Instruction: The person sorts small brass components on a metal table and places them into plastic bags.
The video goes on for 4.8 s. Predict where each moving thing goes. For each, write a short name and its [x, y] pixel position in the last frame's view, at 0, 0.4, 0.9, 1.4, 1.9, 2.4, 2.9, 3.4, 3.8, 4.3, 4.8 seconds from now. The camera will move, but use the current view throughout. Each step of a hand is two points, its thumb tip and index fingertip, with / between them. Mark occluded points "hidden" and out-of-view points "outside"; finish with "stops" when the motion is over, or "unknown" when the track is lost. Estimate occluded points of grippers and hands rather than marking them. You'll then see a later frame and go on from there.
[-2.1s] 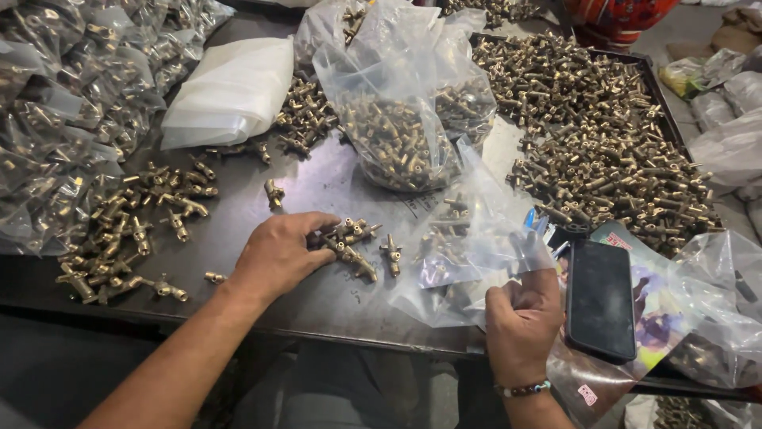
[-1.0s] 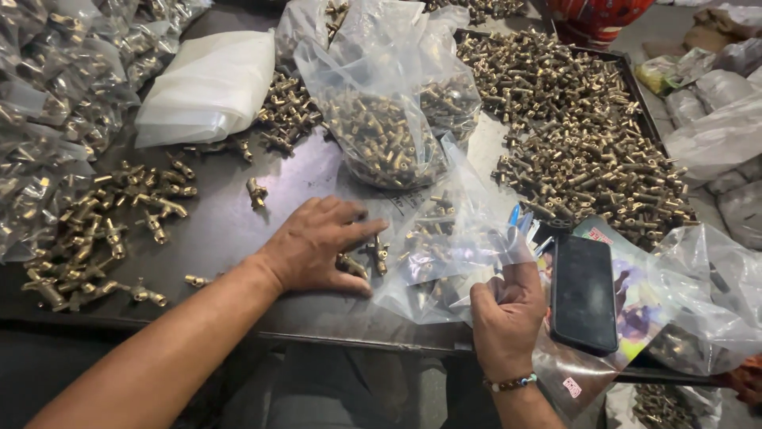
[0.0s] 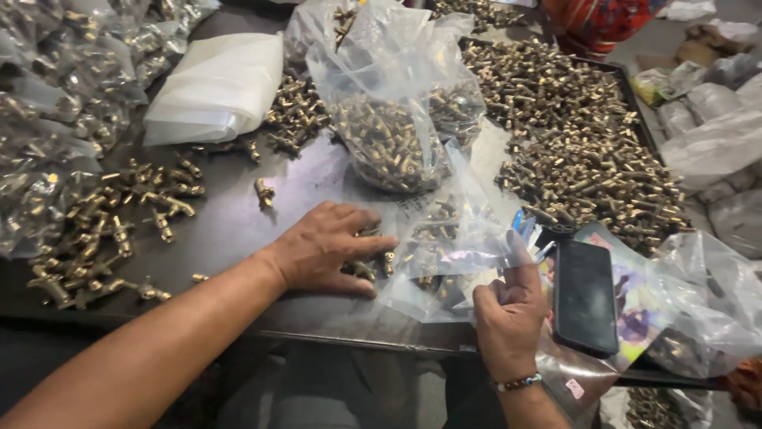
small clear plastic bag of brass parts: [450, 244] [444, 240] [433, 244] [458, 220] [460, 234] [475, 229] [442, 238] [436, 246] [440, 240] [445, 238] [446, 238]
handful of brass valves: [363, 260] [371, 257] [349, 254] [443, 233] hidden hidden hidden hidden hidden hidden hidden
handful of brass valves: [157, 193] [157, 193] [157, 193] [157, 193] [157, 193] [157, 193] [157, 193] [165, 206] [252, 242] [315, 259] [318, 257]
dark brass valve: [263, 193] [263, 193] [263, 193] [263, 193] [263, 193] [263, 193] [263, 193] [263, 193] [265, 196] [283, 194] [283, 194]
left hand: [369, 291]/[392, 235] [381, 276]/[371, 248] [355, 226]/[353, 238] [461, 208]/[460, 197] [430, 240]/[415, 237] [434, 224]/[419, 234] [442, 249]/[405, 209] [157, 244]/[150, 176] [241, 275]/[257, 206] [229, 265]/[217, 226] [303, 254]/[310, 218]
right hand: [480, 287]/[513, 234] [473, 280]/[492, 217] [463, 268]/[471, 191] [475, 258]/[471, 198] [495, 250]/[493, 196] [516, 249]/[515, 192] [451, 266]/[442, 194] [436, 298]/[447, 241] [440, 299]/[462, 243] stops

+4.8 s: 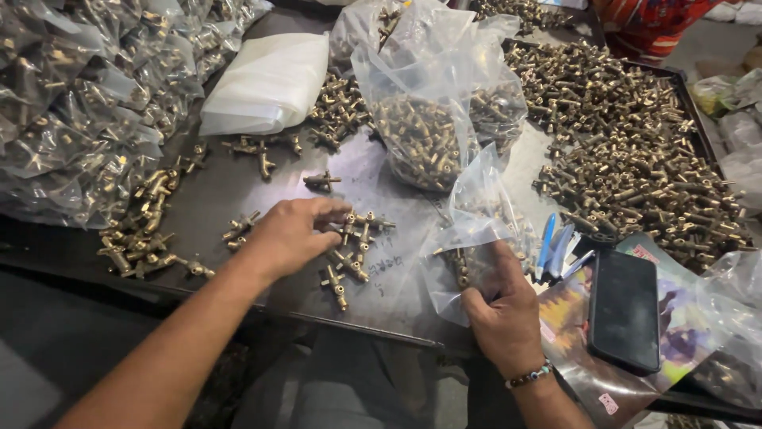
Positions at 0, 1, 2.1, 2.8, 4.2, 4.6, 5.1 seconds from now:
small clear plastic bag of brass parts: [479, 236] [472, 249] [500, 222] [482, 236] [481, 238] [474, 242] [472, 243]
handful of brass valves: [351, 244] [388, 244] hidden hidden hidden hidden hidden
handful of brass valves: [143, 254] [143, 254] [143, 254] [159, 255] [344, 256] stops
left hand: [337, 240]/[346, 206] [399, 265]/[395, 234] [478, 304]/[482, 254] [197, 273]/[177, 209] [303, 217]/[310, 190] [321, 227]/[328, 213] [338, 253]/[334, 212]
right hand: [470, 292]/[492, 239] [499, 288]/[515, 222] [538, 249]/[531, 180] [492, 297]/[516, 237] [492, 291]/[519, 247] [490, 291]/[513, 243] [489, 292]/[517, 240]

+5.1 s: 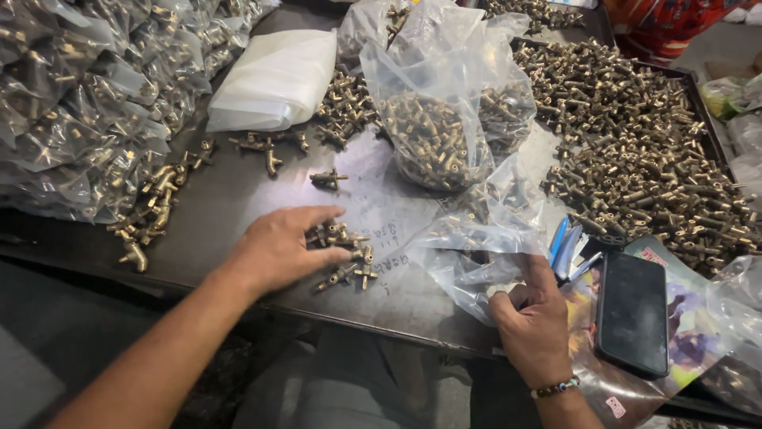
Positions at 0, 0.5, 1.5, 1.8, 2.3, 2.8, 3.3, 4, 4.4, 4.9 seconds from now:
small clear plastic bag of brass parts: [479, 244] [478, 246] [474, 231] [480, 227] [492, 280] [524, 223] [495, 241] [484, 237] stops
handful of brass valves: [345, 254] [373, 264] [388, 254] [407, 256] [510, 202] hidden hidden hidden hidden hidden
handful of brass valves: [143, 224] [143, 224] [143, 224] [143, 224] [143, 224] [143, 224] [143, 224] [143, 224] [145, 238] [309, 250]
left hand: [343, 253]/[339, 211] [388, 281]/[372, 239] [395, 263]/[395, 235] [408, 272]/[402, 251] [539, 215]/[532, 188] [485, 240]/[481, 233] [290, 181]/[272, 139] [226, 222]/[227, 158] [160, 248]/[174, 205] [274, 249]/[277, 199]
right hand: [495, 295]/[525, 242] [498, 296]/[531, 237] [504, 260]/[513, 177] [520, 252]/[525, 166] [500, 255]/[496, 197] [566, 239]/[562, 175] [512, 274]/[545, 219] [501, 284]/[530, 228] stops

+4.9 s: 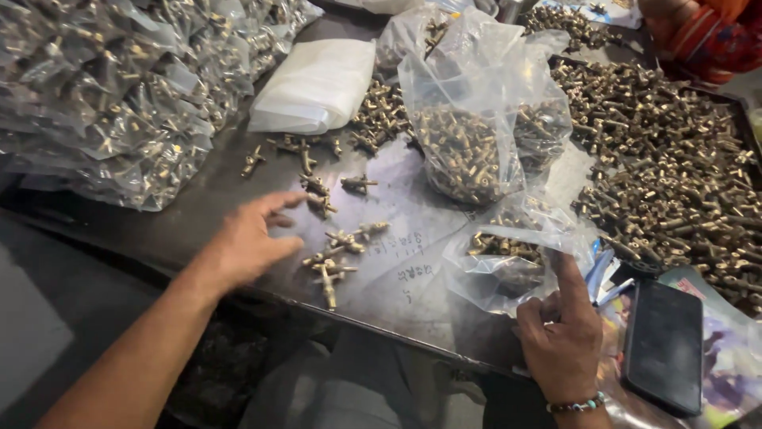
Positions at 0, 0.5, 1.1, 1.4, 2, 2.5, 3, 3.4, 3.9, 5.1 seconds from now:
small clear plastic bag of brass parts: [512, 256] [514, 255] [509, 257] [511, 258] [512, 257] [516, 256] [505, 259] [511, 254] [560, 217] [515, 254]
handful of brass valves: [337, 253] [349, 261] [338, 273] [337, 267] [340, 278] [390, 269] [393, 281] [384, 262] [562, 242] hidden
handful of brass valves: [310, 179] [310, 179] [310, 179] [310, 179] [310, 179] [310, 179] [310, 179] [310, 179] [310, 179] [312, 237]
left hand: [302, 248]/[309, 201] [340, 247]/[345, 223] [327, 216]/[333, 206] [344, 258]/[342, 234] [345, 309]/[351, 261] [404, 308]/[417, 219] [386, 312]/[407, 268] [397, 286]/[404, 253] [563, 249]/[571, 202] [284, 194]/[292, 165]
right hand: [530, 304]/[563, 249] [534, 302]/[563, 248] [527, 302]/[558, 250] [530, 304]/[559, 250] [531, 303]/[561, 254] [535, 304]/[563, 254] [548, 294]/[567, 231] [551, 281]/[571, 210] [577, 264]/[590, 192] [522, 315]/[557, 257]

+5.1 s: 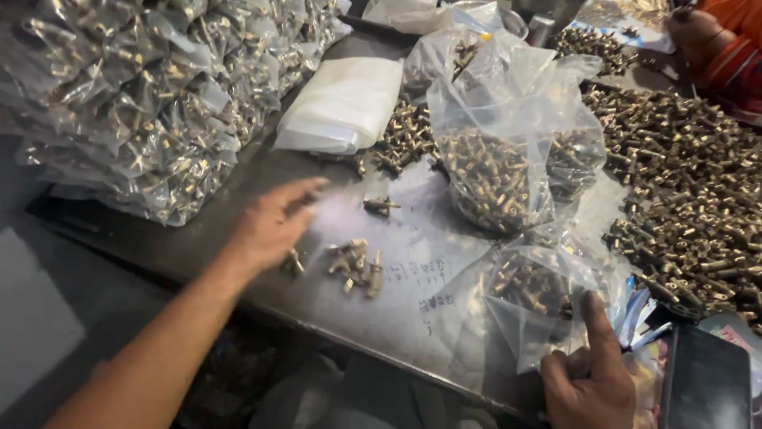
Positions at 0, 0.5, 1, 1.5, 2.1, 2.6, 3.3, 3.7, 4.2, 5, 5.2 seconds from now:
small clear plastic bag of brass parts: [548, 292] [547, 293] [551, 294] [552, 297] [551, 294] [552, 294] [550, 300] [549, 299] [549, 299] [549, 300] [557, 309]
handful of brass valves: [339, 260] [317, 260] [340, 259] [348, 256] [353, 252] [369, 244] [407, 256] [363, 202] [369, 226] [406, 274] [414, 276]
left hand: [315, 216]/[324, 188] [309, 261]/[294, 234] [342, 259]/[350, 236] [345, 256]/[346, 244] [361, 281]/[369, 244] [375, 253]/[370, 228] [427, 267]/[441, 259] [387, 210]/[383, 190] [344, 186]/[390, 191] [429, 310]/[414, 271] [416, 305]/[413, 288]

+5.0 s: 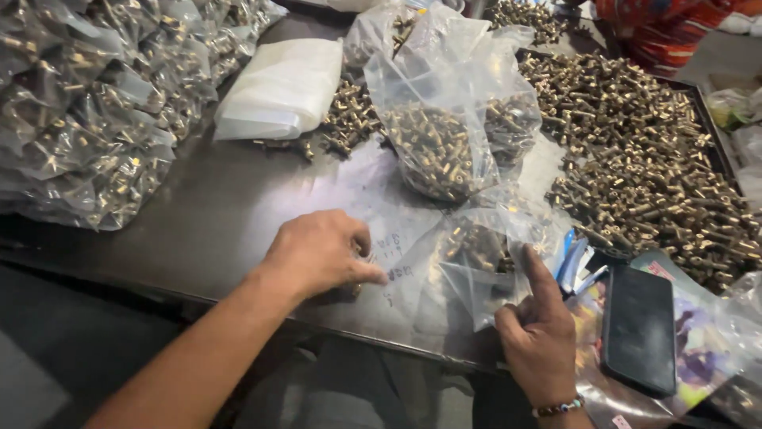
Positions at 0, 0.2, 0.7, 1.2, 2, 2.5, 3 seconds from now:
small clear plastic bag of brass parts: [491, 256] [497, 262] [498, 263] [493, 262] [519, 238] [499, 254] [480, 269]
handful of brass valves: [356, 250] [366, 253] [308, 220] [331, 213] [515, 242] hidden hidden
left hand: [381, 281]/[364, 246] [369, 279]/[365, 263] [333, 198]/[330, 194] [345, 221]/[344, 206] [524, 264]/[525, 215] [376, 183]/[359, 153] [300, 172]/[289, 138]
right hand: [502, 310]/[533, 252] [508, 312]/[539, 248] [512, 314]/[537, 248] [513, 313]/[540, 247] [529, 274]/[549, 201] [537, 290]/[568, 242] [505, 324]/[534, 281]

